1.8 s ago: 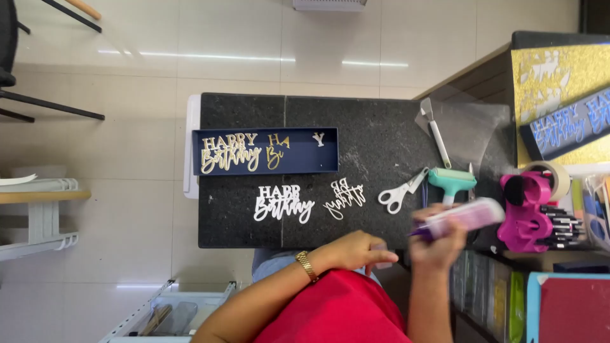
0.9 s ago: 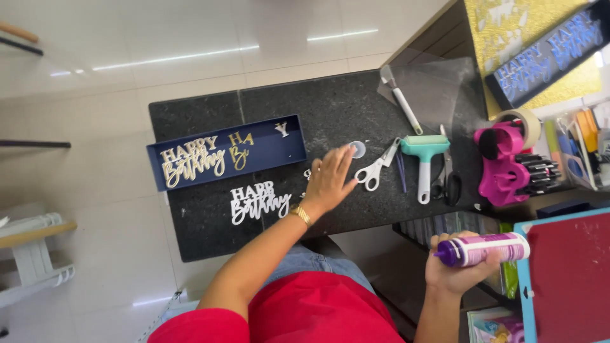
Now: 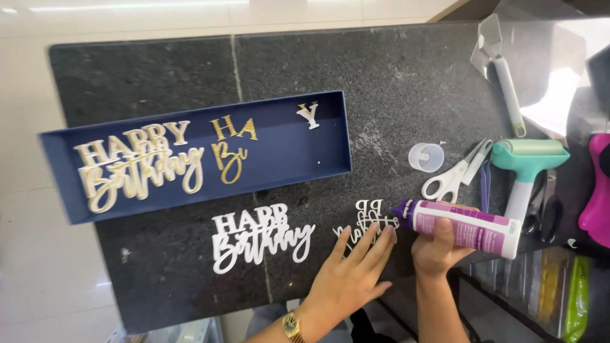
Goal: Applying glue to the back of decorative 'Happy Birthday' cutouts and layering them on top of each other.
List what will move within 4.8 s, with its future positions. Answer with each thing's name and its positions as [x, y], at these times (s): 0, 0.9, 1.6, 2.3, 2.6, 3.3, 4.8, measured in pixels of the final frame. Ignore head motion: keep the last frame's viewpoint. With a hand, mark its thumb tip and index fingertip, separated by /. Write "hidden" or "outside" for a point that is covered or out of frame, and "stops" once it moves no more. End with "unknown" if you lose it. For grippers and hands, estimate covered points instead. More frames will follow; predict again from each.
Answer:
purple and white glue bottle: [459, 227] [468, 238] [468, 233] [469, 237] [465, 234] [469, 242] [464, 244]
thin partial 'PP rthday' cutout: [368, 221] [345, 211] [343, 211] [342, 212] [341, 212] [343, 213] [347, 213]
left hand: [389, 284]/[393, 236] [386, 268]/[389, 235] [380, 265]/[388, 238] [381, 268]/[387, 236] [379, 266]/[387, 235] [382, 272]/[387, 237] [382, 271]/[386, 248]
right hand: [446, 219]/[476, 211] [448, 227]/[481, 221] [444, 225]/[485, 218] [454, 230]/[476, 219] [445, 225]/[470, 219] [445, 232]/[490, 225] [440, 236]/[464, 231]

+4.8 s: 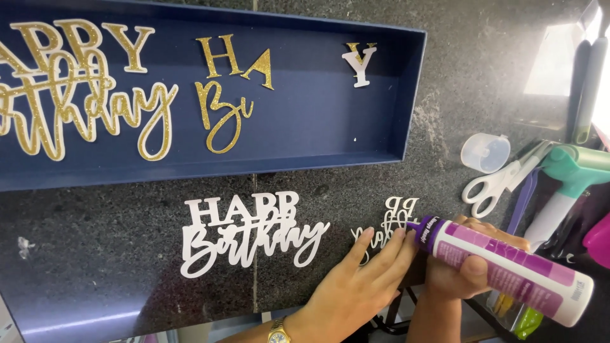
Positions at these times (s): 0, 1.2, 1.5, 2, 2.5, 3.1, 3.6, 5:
purple and white glue bottle: [505, 268] [508, 276] [508, 278] [499, 278] [505, 282] [518, 271] [515, 278] [497, 297]
left hand: [397, 285]/[406, 258] [402, 282]/[419, 253] [403, 278]/[413, 248] [397, 283]/[406, 255] [392, 284]/[406, 253] [392, 280]/[408, 252] [396, 281]/[408, 257] [403, 287]/[409, 259]
right hand: [476, 253]/[506, 251] [482, 266]/[500, 254] [482, 268]/[496, 260] [474, 269]/[487, 256] [479, 274]/[495, 267] [492, 267]/[495, 243] [488, 272]/[506, 254] [471, 294]/[489, 285]

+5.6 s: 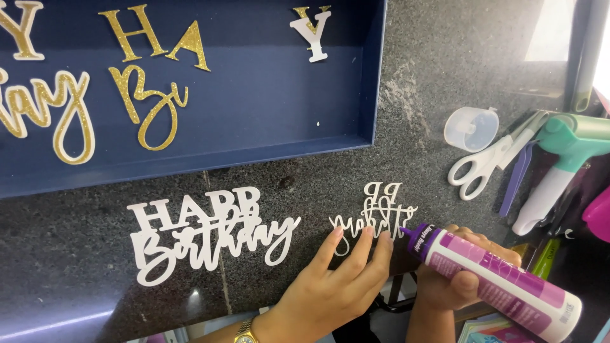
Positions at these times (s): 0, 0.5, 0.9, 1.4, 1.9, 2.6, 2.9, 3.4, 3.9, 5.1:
purple and white glue bottle: [496, 280] [494, 288] [501, 286] [504, 272] [512, 268] [504, 265] [508, 265] [508, 269] [501, 265] [492, 254]
right hand: [467, 271]/[486, 258] [466, 277]/[479, 269] [472, 276]/[492, 264] [477, 266]/[497, 253] [491, 263]/[511, 245] [476, 259]/[492, 239] [482, 256]/[500, 245] [481, 261]/[503, 252] [466, 257]/[493, 246] [457, 248]/[486, 243]

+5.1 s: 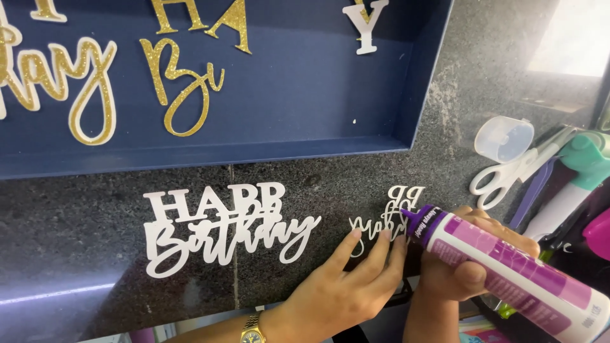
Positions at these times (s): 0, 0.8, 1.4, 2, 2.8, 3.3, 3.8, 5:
purple and white glue bottle: [510, 269] [514, 284] [513, 286] [505, 286] [544, 293] [539, 250] [511, 229] [512, 234]
thin partial 'PP rthday' cutout: [393, 217] [397, 217] [396, 217] [395, 217] [399, 225] [409, 221] [400, 222] [402, 219]
left hand: [395, 280]/[402, 251] [394, 281]/[400, 250] [395, 279]/[399, 252] [392, 279]/[399, 251] [399, 287]/[398, 281] [383, 247]/[393, 223] [375, 249]/[391, 213] [374, 250]/[389, 212]
right hand: [476, 260]/[502, 257] [486, 281]/[531, 256] [485, 286]/[526, 255] [473, 288]/[503, 263] [540, 300]/[522, 264] [519, 256]/[534, 223] [500, 235]/[512, 210] [501, 237]/[516, 214]

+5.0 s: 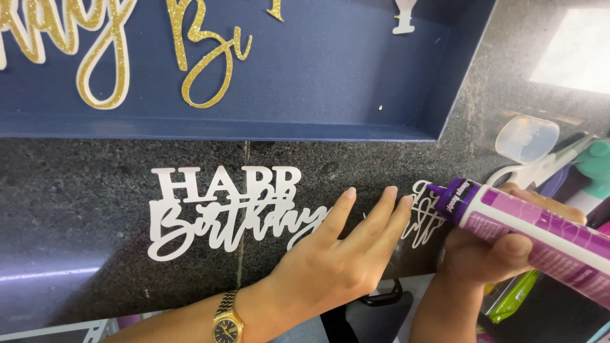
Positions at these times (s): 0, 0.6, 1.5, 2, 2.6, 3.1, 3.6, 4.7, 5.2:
purple and white glue bottle: [531, 236] [529, 251] [535, 244] [529, 250] [520, 250] [518, 264] [519, 261] [514, 272] [517, 271]
left hand: [388, 244]/[405, 206] [390, 244]/[401, 213] [387, 240]/[405, 210] [382, 249]/[392, 221] [388, 232]/[387, 217] [384, 238]/[390, 216] [384, 237]/[388, 219] [396, 224]/[379, 227] [395, 227]/[382, 222]
right hand: [521, 238]/[534, 216] [500, 255]/[520, 237] [519, 243]/[527, 213] [503, 249]/[514, 231] [489, 259]/[507, 222] [484, 263]/[505, 246] [489, 261]/[507, 243] [476, 272]/[501, 259] [486, 269]/[503, 248]

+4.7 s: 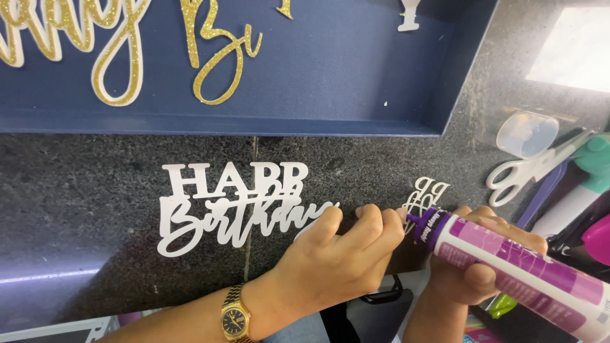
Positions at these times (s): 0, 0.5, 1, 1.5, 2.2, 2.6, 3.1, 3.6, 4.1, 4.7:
purple and white glue bottle: [519, 266] [521, 265] [518, 274] [519, 275] [518, 288] [517, 290] [525, 286] [513, 292] [503, 276] [502, 283]
thin partial 'PP rthday' cutout: [417, 206] [416, 206] [418, 207] [418, 207] [421, 209] [423, 210] [428, 222] [433, 207] [427, 201] [421, 201]
left hand: [402, 220]/[385, 223] [401, 223]/[388, 219] [405, 219]/[389, 218] [406, 217]/[388, 218] [399, 219]/[395, 213] [399, 218]/[397, 212] [399, 232]/[405, 229] [389, 252]/[406, 220] [374, 256]/[390, 223] [375, 254]/[382, 222]
right hand: [482, 267]/[505, 254] [491, 263]/[507, 243] [482, 270]/[504, 259] [486, 269]/[504, 260] [487, 287]/[495, 265] [487, 293]/[498, 268] [515, 297]/[504, 258] [489, 285]/[494, 265] [481, 274]/[518, 252] [480, 273]/[484, 266]

